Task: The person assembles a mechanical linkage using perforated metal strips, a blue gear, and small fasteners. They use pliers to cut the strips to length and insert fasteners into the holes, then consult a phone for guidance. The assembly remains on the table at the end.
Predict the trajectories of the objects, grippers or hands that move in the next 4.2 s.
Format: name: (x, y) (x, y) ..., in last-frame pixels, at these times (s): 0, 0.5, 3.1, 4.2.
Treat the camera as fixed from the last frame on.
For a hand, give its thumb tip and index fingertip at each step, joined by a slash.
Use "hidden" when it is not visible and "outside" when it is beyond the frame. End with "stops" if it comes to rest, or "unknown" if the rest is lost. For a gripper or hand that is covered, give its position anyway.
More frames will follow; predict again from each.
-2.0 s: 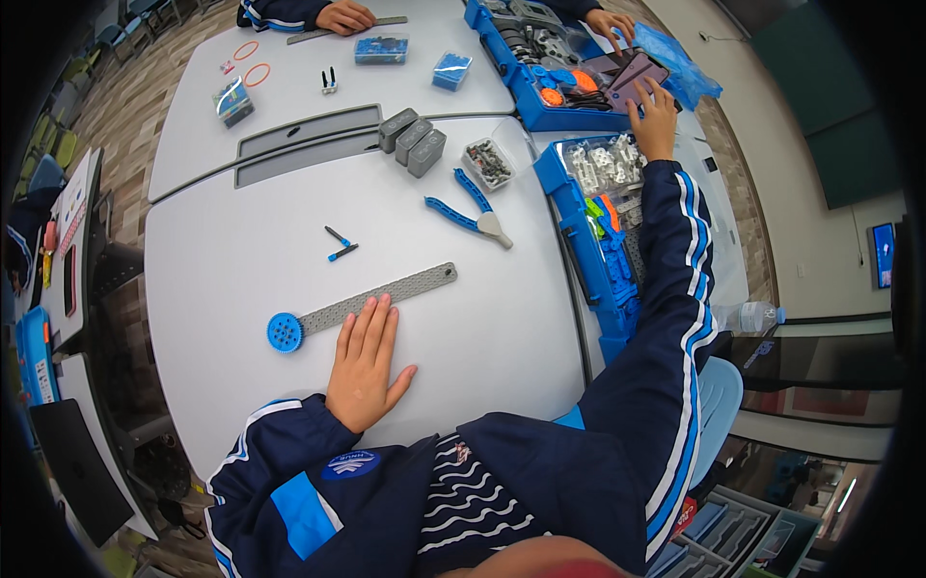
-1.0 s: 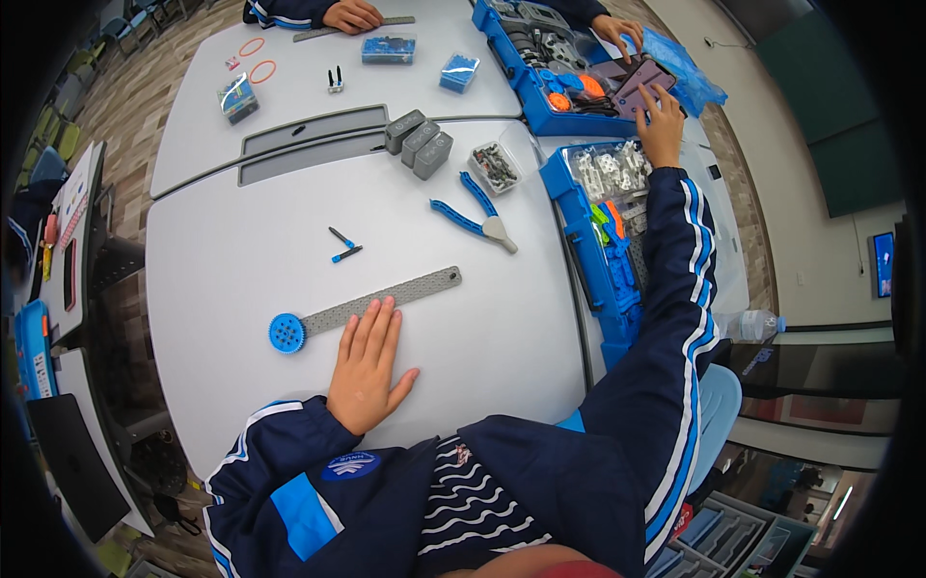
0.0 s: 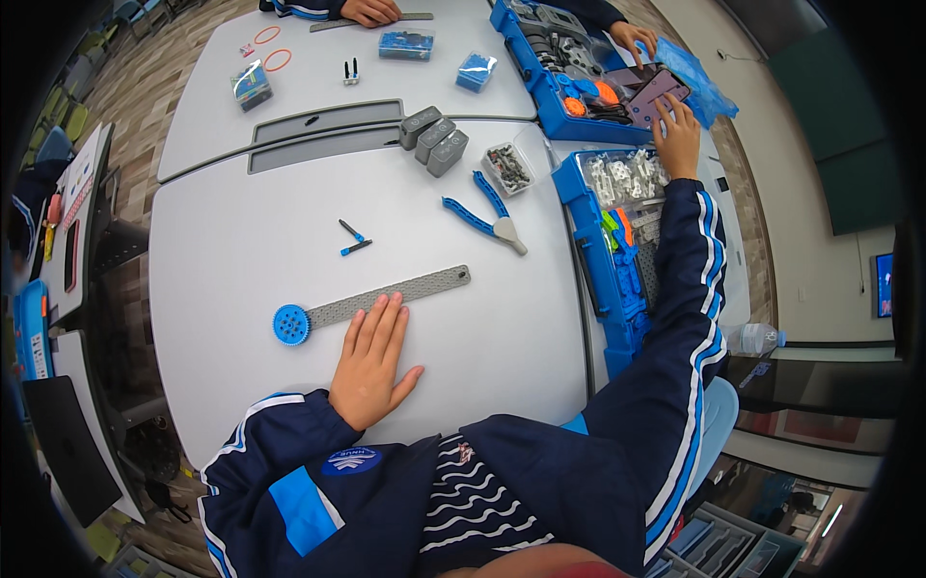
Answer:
right hand: (658, 120)/(657, 99) (658, 121)/(654, 100) (669, 91)/(682, 72) (674, 87)/(681, 71)

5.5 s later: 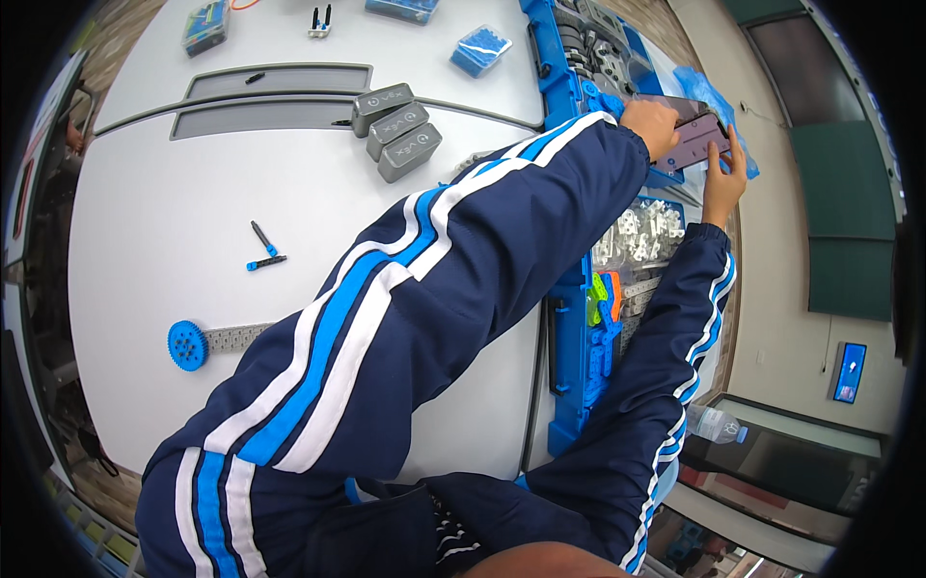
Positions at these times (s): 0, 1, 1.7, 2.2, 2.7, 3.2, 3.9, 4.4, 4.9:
right hand: (712, 141)/(729, 124) (694, 136)/(727, 122) (697, 136)/(726, 123) (697, 128)/(725, 124) (707, 139)/(727, 124) (710, 137)/(727, 125) (697, 148)/(728, 125) (700, 151)/(728, 125) (706, 138)/(725, 125)

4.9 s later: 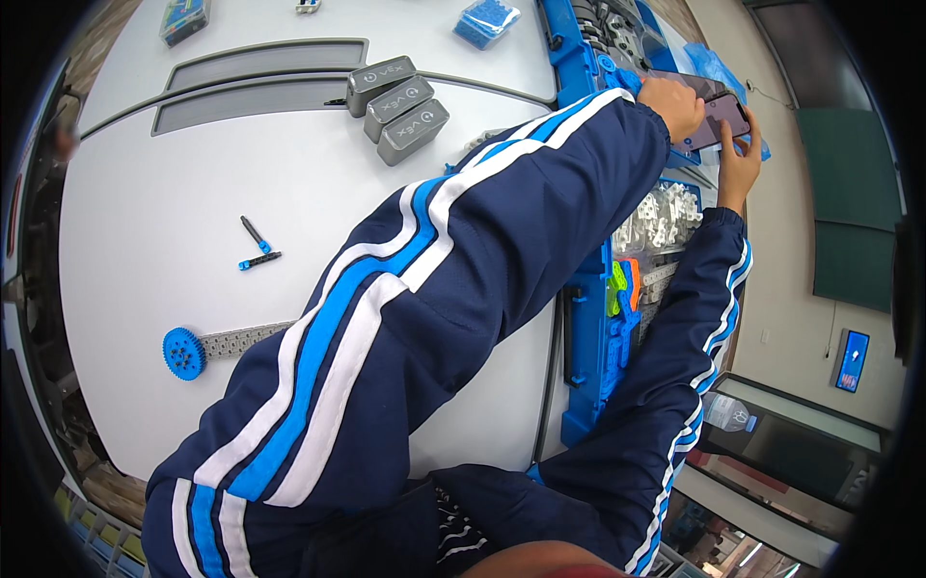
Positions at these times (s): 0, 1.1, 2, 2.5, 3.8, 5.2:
left hand: (700, 101)/(682, 102) (706, 116)/(684, 103) (698, 108)/(682, 103) (696, 108)/(682, 104) (704, 117)/(684, 103) (707, 119)/(685, 102)

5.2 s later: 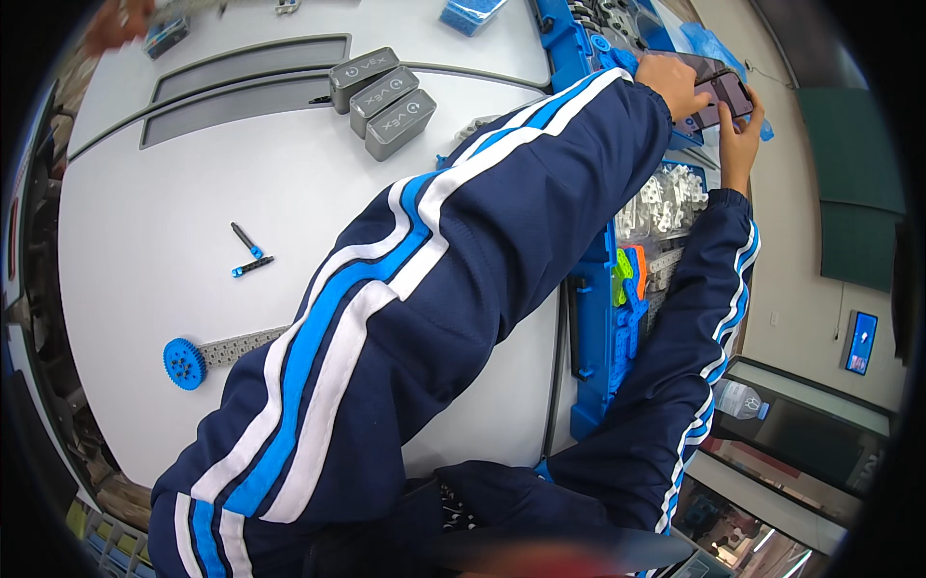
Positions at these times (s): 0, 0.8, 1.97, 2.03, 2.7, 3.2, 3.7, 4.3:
gray perforated strip with black pins: hidden (256, 398) (256, 398) (256, 398) (256, 398) (276, 343) (279, 443) (304, 440)
left hand: (708, 99)/(684, 82) (707, 93)/(683, 81) (704, 73)/(692, 62) (713, 73)/(702, 63) (213, 322)/(200, 260) (274, 325)/(264, 314) (261, 433)/(284, 429) (289, 436)/(303, 434)
right hand: (720, 101)/(744, 87) (721, 104)/(744, 84) (716, 106)/(741, 85) (716, 104)/(741, 83) (839, 106)/(839, 86) (463, 363)/(427, 313) (430, 461)/(407, 454) (426, 420)/(407, 414)

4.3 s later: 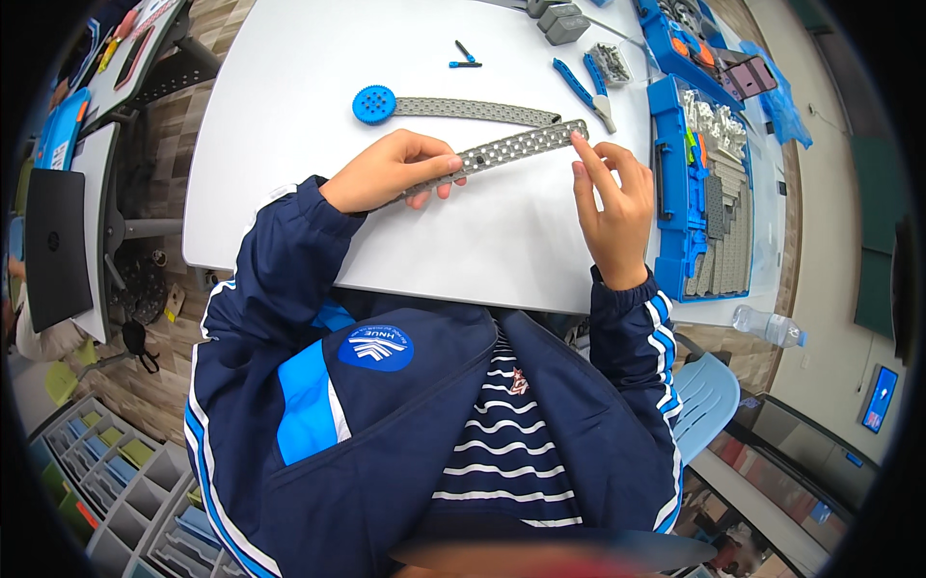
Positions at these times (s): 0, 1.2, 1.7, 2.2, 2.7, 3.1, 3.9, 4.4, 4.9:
gray perforated strip with black pins: (483, 156) (480, 166) (482, 165) (481, 168) (461, 174) (456, 152) (441, 134) (430, 123) (436, 123)
left hand: (460, 164)/(458, 185) (459, 172)/(460, 192) (462, 171)/(462, 192) (465, 193)/(467, 206) (452, 190)/(461, 202) (448, 146)/(483, 153) unknown
right hand: (578, 166)/(577, 137) (550, 180)/(543, 147) (537, 184)/(530, 151) (473, 184)/(487, 193) (467, 230)/(484, 224) (481, 187)/(489, 189) (474, 216)/(474, 203) (452, 244)/(441, 226) (453, 229)/(441, 205)

